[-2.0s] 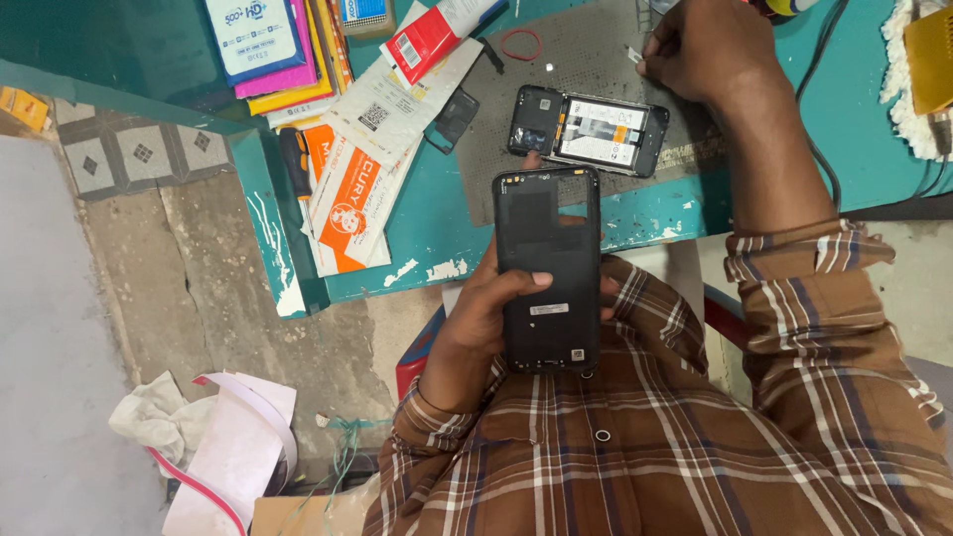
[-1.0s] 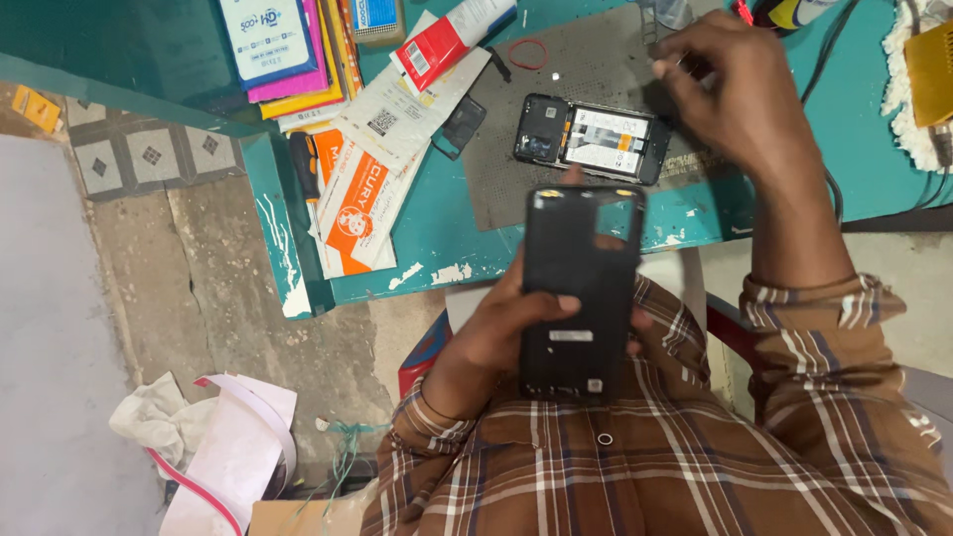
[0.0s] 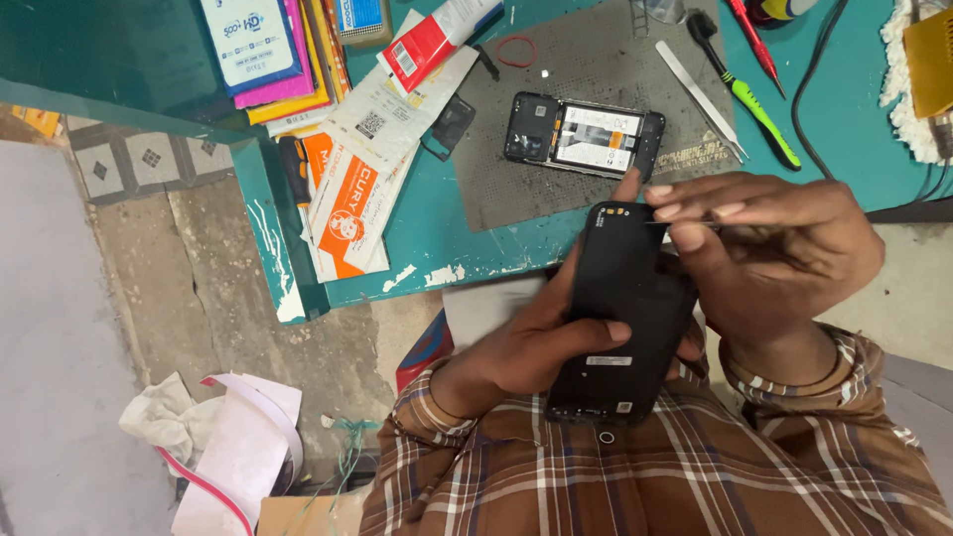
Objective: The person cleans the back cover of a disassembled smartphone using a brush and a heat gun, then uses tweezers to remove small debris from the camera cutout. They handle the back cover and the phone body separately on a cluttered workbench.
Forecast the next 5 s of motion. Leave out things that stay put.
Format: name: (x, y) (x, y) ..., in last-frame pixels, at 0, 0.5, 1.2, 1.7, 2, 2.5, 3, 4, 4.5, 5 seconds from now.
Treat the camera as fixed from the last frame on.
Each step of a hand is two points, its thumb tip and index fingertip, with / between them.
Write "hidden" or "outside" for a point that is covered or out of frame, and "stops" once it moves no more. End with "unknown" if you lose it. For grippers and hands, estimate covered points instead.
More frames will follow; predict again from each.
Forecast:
black phone back cover: (619, 313) (619, 329) (622, 318) (617, 312) (614, 309) (616, 312) (620, 309) (522, 247) stops
small metal blade: (673, 223) (643, 238) (637, 222) (631, 213) (628, 209) (632, 213) (637, 210) hidden hidden hidden
left hand: (623, 335)/(619, 187) (627, 348)/(627, 202) (626, 330)/(624, 183) (623, 325)/(618, 174) (625, 323)/(619, 176) (623, 327)/(622, 176) (629, 324)/(629, 171) (520, 257)/(530, 170) (519, 256)/(528, 171) (516, 250)/(526, 164)
right hand: (684, 212)/(728, 193) (656, 265)/(704, 244) (637, 232)/(685, 237) (633, 219)/(677, 220) (634, 218)/(674, 220) (635, 225)/(681, 230) (637, 222)/(683, 223) (688, 154)/(699, 169) (689, 165)/(695, 166) (701, 174)/(696, 169)

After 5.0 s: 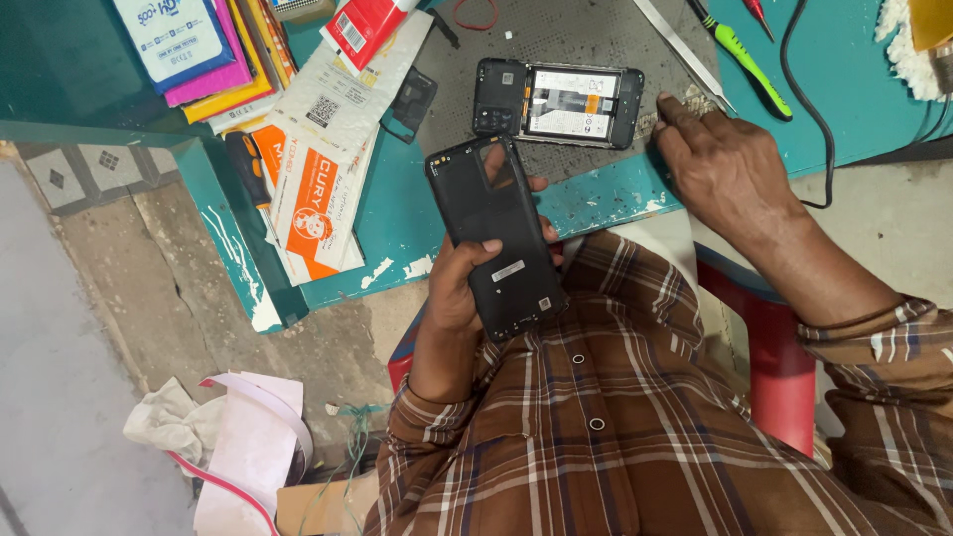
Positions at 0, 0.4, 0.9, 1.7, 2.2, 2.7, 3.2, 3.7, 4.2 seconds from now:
black phone back cover: (494, 237) (497, 239) (502, 247) (574, 317) (569, 316) (569, 314) (569, 310) stops
small metal blade: hidden hidden (711, 136) (586, 241) (578, 238) (577, 237) (575, 232) stops
left hand: (492, 246)/(496, 149) (495, 249)/(500, 150) (495, 252)/(501, 149) (567, 337)/(577, 184) (562, 337)/(581, 188) (565, 328)/(577, 184) (561, 333)/(575, 188) (562, 328)/(572, 185) (561, 333)/(569, 183)
right hand: (685, 140)/(679, 135) (683, 164)/(680, 162) (721, 140)/(723, 153) (616, 290)/(614, 272) (606, 286)/(599, 267) (603, 279)/(599, 263) (604, 268)/(600, 251) (600, 266)/(600, 254) (597, 259)/(593, 248)

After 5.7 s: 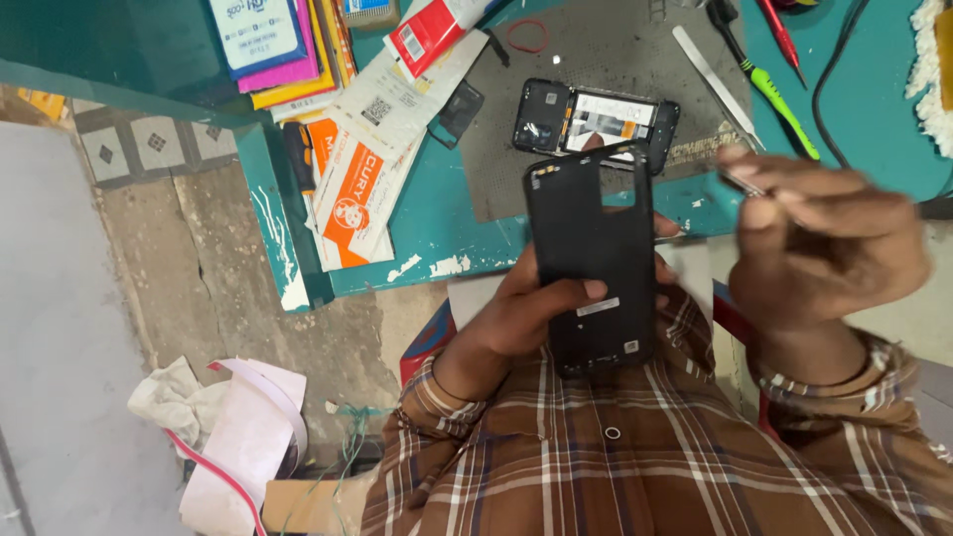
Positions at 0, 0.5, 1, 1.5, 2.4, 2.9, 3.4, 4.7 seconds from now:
black phone back cover: (593, 258) (598, 269) (623, 236) (617, 232) (606, 230) (603, 230) (610, 227) (570, 181)
small metal blade: (744, 185) (617, 208) (576, 207) (553, 204) (544, 192) (539, 194) (545, 191) (705, 134)
left hand: (600, 291)/(626, 206) (582, 254)/(587, 169) (566, 212)/(578, 138) (563, 218)/(565, 136) (553, 211)/(561, 135) (552, 213)/(560, 135) (553, 213)/(562, 140) (465, 160)/(450, 95)
right hand: (750, 196)/(779, 186) (623, 230)/(635, 217) (587, 259)/(587, 225) (572, 255)/(571, 216) (560, 229)/(563, 204) (555, 235)/(554, 206) (558, 227)/(561, 202) (711, 170)/(716, 180)

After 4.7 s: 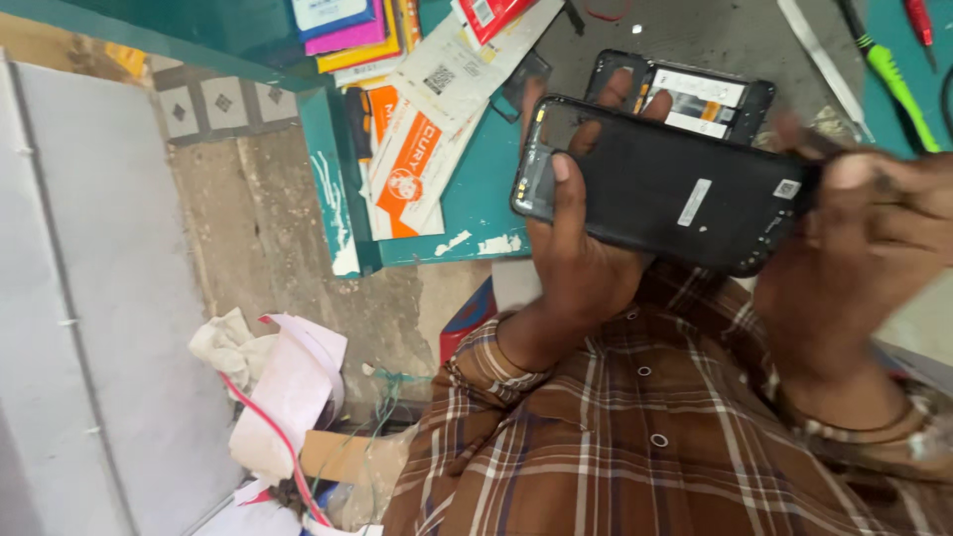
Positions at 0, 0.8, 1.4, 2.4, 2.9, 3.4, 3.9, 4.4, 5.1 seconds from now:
black phone back cover: (663, 186) (724, 256) (722, 290) (739, 234) (736, 229) (737, 227) (730, 234) stops
small metal blade: (823, 143) (694, 149) (729, 112) (663, 226) (656, 225) (658, 220) (652, 228) stops
left hand: (553, 158)/(538, 85) (703, 245)/(730, 215) (730, 254)/(742, 240) (701, 243)/(691, 151) (686, 234)/(687, 155) (685, 233)/(691, 148) (691, 241)/(680, 163) (693, 236)/(687, 151) (703, 243)/(681, 160)
right hand: (826, 184)/(829, 194) (760, 111)/(793, 106) (794, 138)/(820, 138) (663, 274)/(677, 251) (652, 262)/(671, 245) (653, 270)/(669, 239) (652, 277)/(664, 244) (656, 270)/(664, 243) (665, 281)/(660, 244)

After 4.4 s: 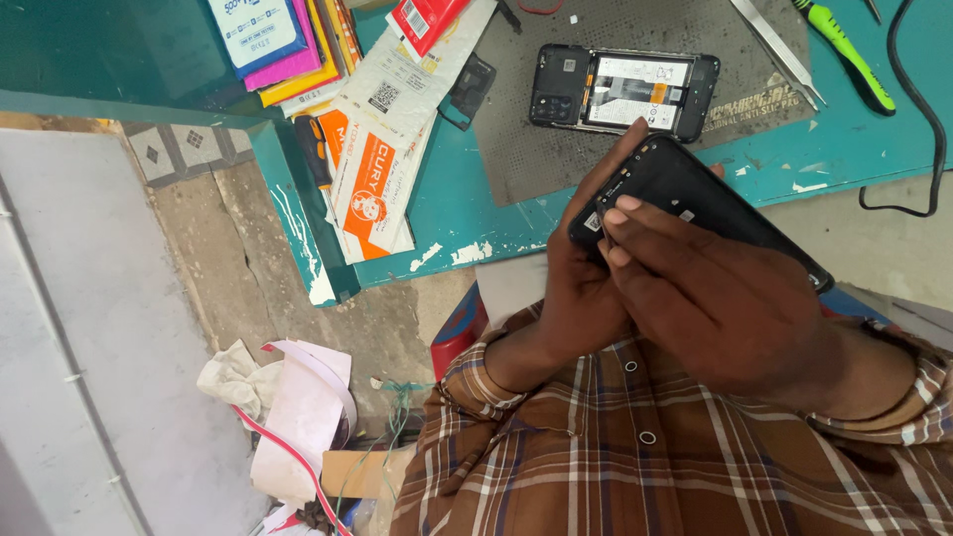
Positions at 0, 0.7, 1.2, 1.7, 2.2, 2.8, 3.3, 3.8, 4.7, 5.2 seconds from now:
black phone back cover: (692, 222) (692, 222) (679, 225) (674, 222) (670, 213) (670, 214) (666, 219) (651, 214) (635, 214) (627, 199)
small metal blade: (605, 228) (603, 232) (634, 207) (621, 207) (620, 197) (619, 198) (615, 203) (625, 187) (628, 172) (630, 159)
left hand: (655, 231)/(636, 140) (666, 237)/(630, 151) (649, 232)/(634, 156) (654, 232)/(634, 154) (650, 221)/(632, 151) (649, 223)/(629, 145) (646, 228)/(627, 150) (642, 222)/(620, 146) (638, 218)/(620, 153) (629, 205)/(609, 133)
right hand: (619, 274)/(622, 244) (629, 284)/(617, 247) (640, 264)/(651, 240) (633, 260)/(639, 232) (634, 240)/(641, 214) (626, 240)/(640, 220) (624, 244)/(634, 228) (629, 226)/(641, 206) (632, 208)/(644, 189) (627, 190)/(652, 184)

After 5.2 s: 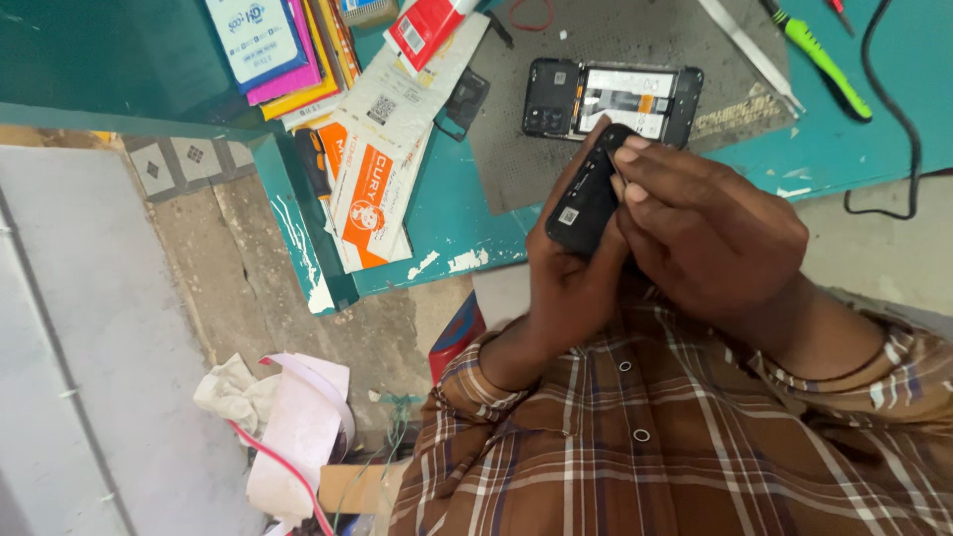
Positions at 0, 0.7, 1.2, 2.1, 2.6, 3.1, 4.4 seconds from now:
black phone back cover: (618, 205) (544, 172) (510, 201) (572, 225) (581, 231) (589, 220) (570, 193)
small metal blade: (618, 168) (722, 120) (752, 79) (710, 78) stops
green and black brush: (800, 34) (800, 34) (800, 34) (834, 22) (729, 110) (730, 102) (824, 35)
left hand: (620, 211)/(599, 144) (496, 162)/(487, 136) (464, 191)/(449, 171) (558, 182)/(578, 119) (571, 193)/(577, 117) (576, 188)/(594, 156) (552, 164)/(556, 124)
right hand: (617, 196)/(639, 190) (743, 130)/(761, 134) (759, 95)/(777, 102) (829, 46)/(815, 6) (675, 134)/(670, 102) (669, 121)/(669, 95) (801, 61)/(799, 55)

